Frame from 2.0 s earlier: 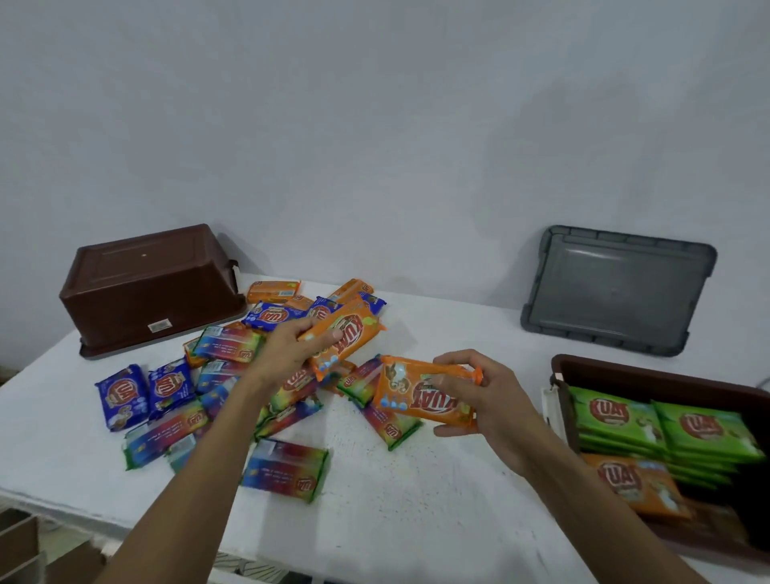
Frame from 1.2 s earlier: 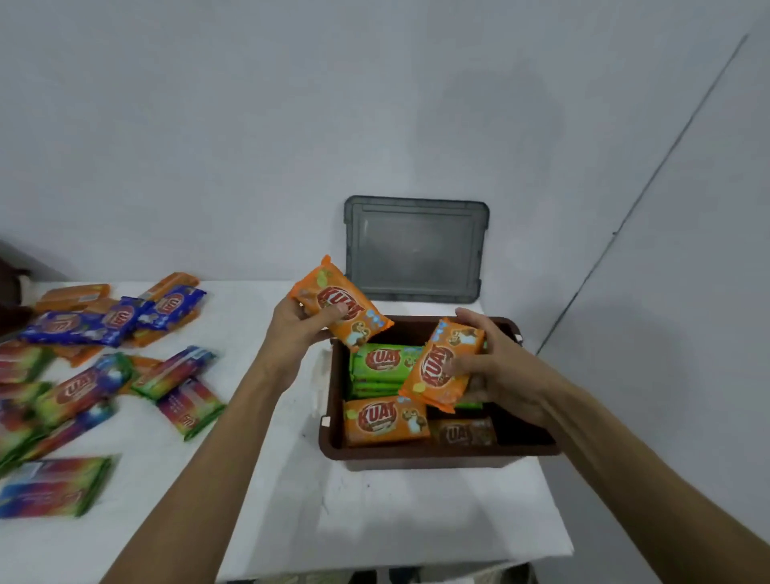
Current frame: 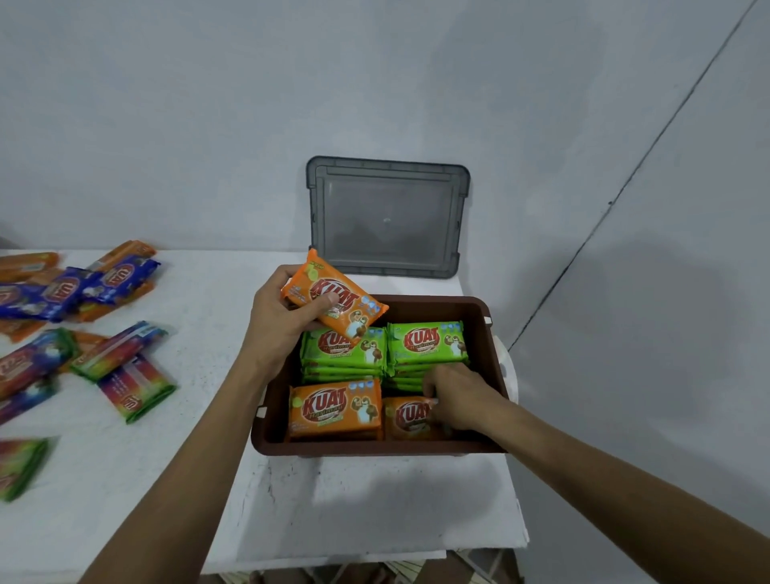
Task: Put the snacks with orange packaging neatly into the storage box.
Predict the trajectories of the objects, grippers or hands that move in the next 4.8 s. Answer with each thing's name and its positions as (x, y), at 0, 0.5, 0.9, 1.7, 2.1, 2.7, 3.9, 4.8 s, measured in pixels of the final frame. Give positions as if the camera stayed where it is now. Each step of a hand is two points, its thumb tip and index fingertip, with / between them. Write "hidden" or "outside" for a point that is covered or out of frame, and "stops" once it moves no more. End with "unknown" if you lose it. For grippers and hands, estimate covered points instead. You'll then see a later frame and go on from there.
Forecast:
orange snack packet: (334, 296) (345, 296) (385, 315) (419, 413) stops
orange snack packet: (84, 347) (84, 347) (84, 347) (84, 347) (84, 347) (84, 347) (84, 347) (58, 327)
left hand: (334, 292)/(319, 274) (347, 293)/(325, 276) (369, 303)/(356, 298) (327, 305)/(329, 307) (322, 301)/(326, 303) (117, 325)/(126, 325) (69, 366)/(85, 321) (47, 346)/(59, 306)
right hand: (435, 411)/(429, 396) (409, 328)/(415, 321) (412, 324)/(412, 310) (448, 404)/(445, 385) (430, 381)/(446, 371) (190, 296)/(208, 289) (118, 296)/(129, 282) (105, 307)/(145, 286)

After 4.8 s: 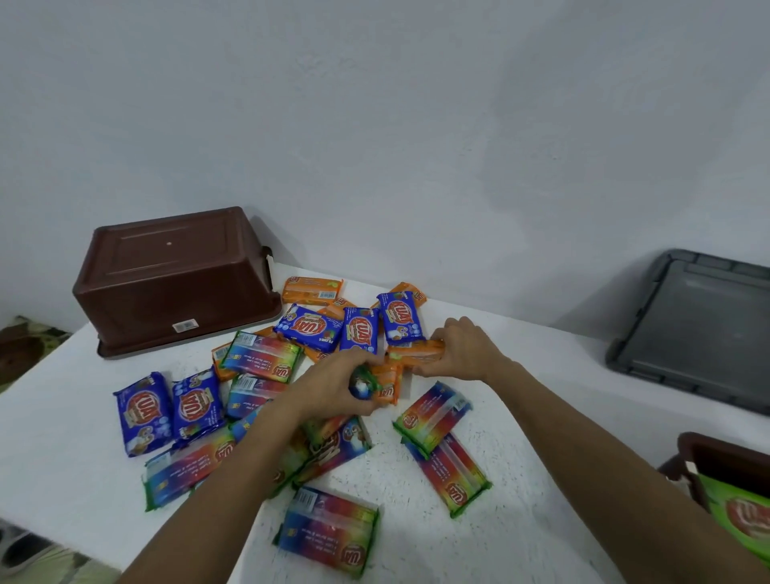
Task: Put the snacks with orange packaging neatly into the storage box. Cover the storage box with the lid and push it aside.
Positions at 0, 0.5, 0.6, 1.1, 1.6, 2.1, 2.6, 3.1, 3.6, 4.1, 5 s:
orange snack packet: (416, 353) (483, 355) (501, 354) (751, 448) outside outside outside outside hidden hidden hidden
orange snack packet: (384, 382) (384, 350) (397, 347) (542, 373) (716, 447) outside outside outside outside outside outside
gray box lid: (704, 331) (704, 331) (704, 331) (704, 331) (704, 331) (704, 331) (704, 331) (704, 331) (704, 331) (704, 331) (728, 334)
left hand: (381, 404)/(387, 360) (386, 348)/(382, 316) (395, 342)/(390, 313) (518, 353)/(538, 352) (755, 445)/(729, 421) outside outside outside outside outside (674, 286)/(635, 311)
right hand: (412, 364)/(432, 343) (489, 334)/(473, 345) (516, 331)/(491, 345) (717, 402)/(676, 388) outside outside outside outside outside outside outside

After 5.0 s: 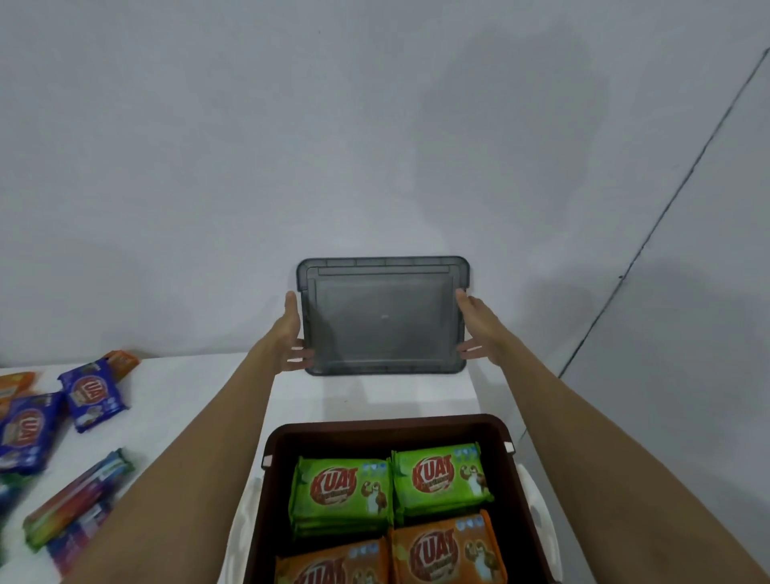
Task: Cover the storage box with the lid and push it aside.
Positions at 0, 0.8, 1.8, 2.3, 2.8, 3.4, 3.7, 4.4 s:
brown storage box: (395, 512) (395, 512) (395, 512) (395, 512) (395, 512) (398, 567) (398, 546) (383, 397)
gray box lid: (384, 315) (405, 390) (396, 527) (395, 522) (395, 522) (394, 501) (397, 494) (380, 348)
left hand: (292, 292)/(302, 319) (250, 319)/(294, 328) (270, 485)/(260, 444) (221, 496)/(251, 492) (245, 514)/(266, 496) (276, 506)/(273, 513) (260, 515)/(272, 541) (288, 338)/(291, 372)
right hand: (458, 287)/(464, 299) (488, 352)/(496, 336) (492, 483)/(510, 428) (526, 478)/(518, 472) (554, 494)/(526, 471) (507, 501)/(503, 489) (516, 494)/(507, 506) (460, 330)/(464, 346)

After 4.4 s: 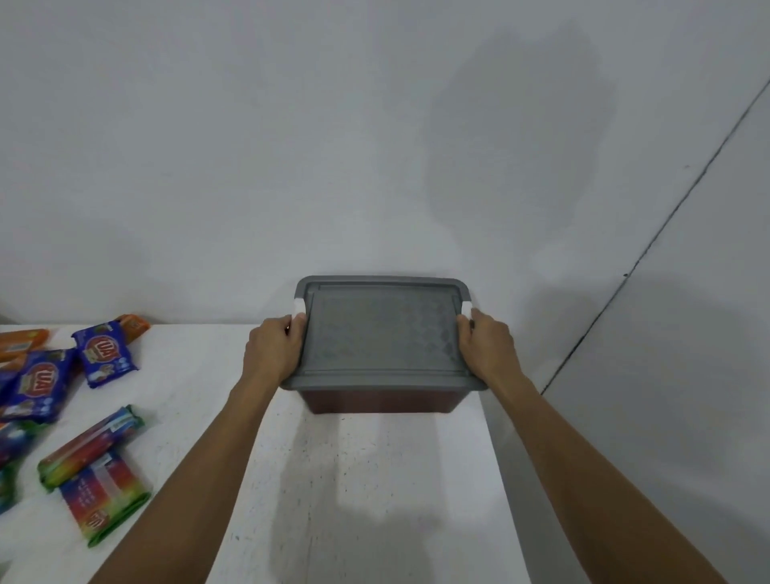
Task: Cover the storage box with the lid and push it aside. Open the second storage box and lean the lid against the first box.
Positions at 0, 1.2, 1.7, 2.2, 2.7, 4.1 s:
brown storage box: (383, 379) (429, 343) stops
gray box lid: (383, 331) (405, 295) stops
brown storage box: outside outside outside outside outside (121, 408)
left hand: (298, 310)/(298, 343) (98, 340)/(129, 355) outside outside outside outside
right hand: (464, 314)/(468, 329) (216, 297)/(236, 291) outside outside outside (299, 303)/(261, 362)

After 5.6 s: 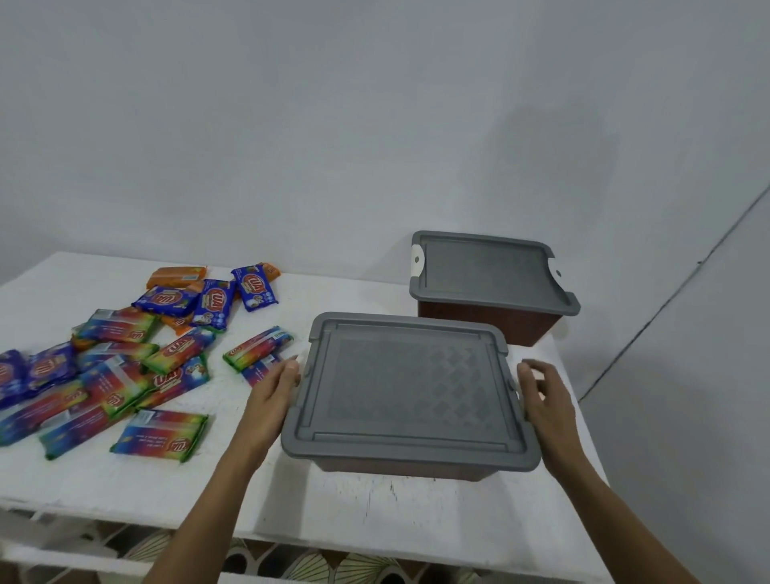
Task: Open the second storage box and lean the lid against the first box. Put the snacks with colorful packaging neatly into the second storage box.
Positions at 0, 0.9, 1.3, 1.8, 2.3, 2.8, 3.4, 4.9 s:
brown storage box: (407, 440) (486, 398) stops
gray box lid: (409, 388) (423, 319) (423, 303) (435, 275) (461, 226) (471, 271) (464, 307) (467, 298)
left hand: (297, 361)/(307, 361) (239, 285)/(287, 291) (222, 257)/(266, 277) (334, 254)/(324, 255) (381, 233)/(368, 209) (398, 278)/(386, 255) (400, 282)/(387, 299) (328, 343)/(334, 353)
right hand: (523, 366)/(516, 367) (611, 289)/(555, 309) (594, 263)/(554, 299) (537, 250)/(543, 276) (541, 244)/(552, 232) (550, 288)/(560, 284) (530, 318)/(544, 326) (455, 348)/(471, 321)

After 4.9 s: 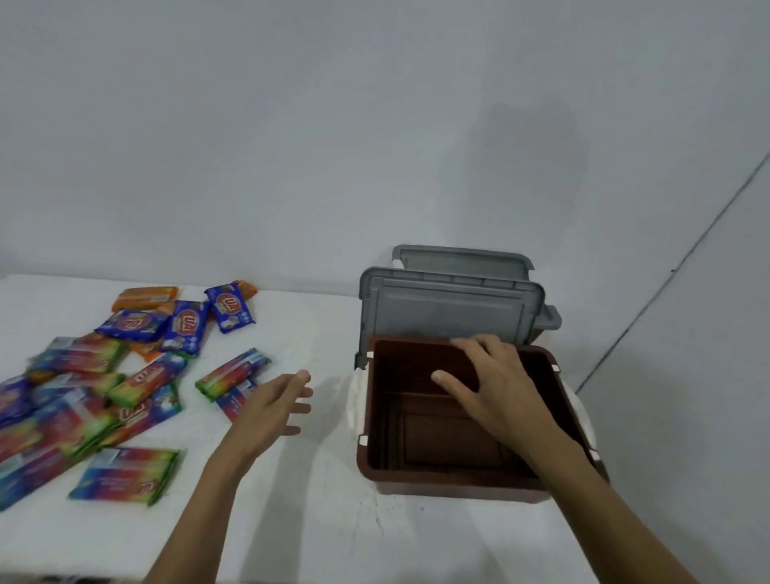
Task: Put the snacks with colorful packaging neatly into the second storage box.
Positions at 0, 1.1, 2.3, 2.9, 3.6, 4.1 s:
rainbow snack packet: (237, 401) (233, 407) (337, 366) (441, 386) (412, 410) (417, 404)
rainbow snack packet: (125, 474) (145, 475) (245, 383) (355, 350) (373, 343) (396, 342)
left hand: (304, 370)/(311, 378) (136, 495)/(158, 441) (239, 362)/(255, 356) (356, 334)/(342, 305) (351, 329)/(343, 332) (374, 329)/(356, 315)
right hand: (437, 372)/(452, 341) (218, 427)/(244, 388) (332, 350)/(338, 339) (449, 373)/(459, 367) (421, 406)/(445, 404) (420, 339)/(420, 336)

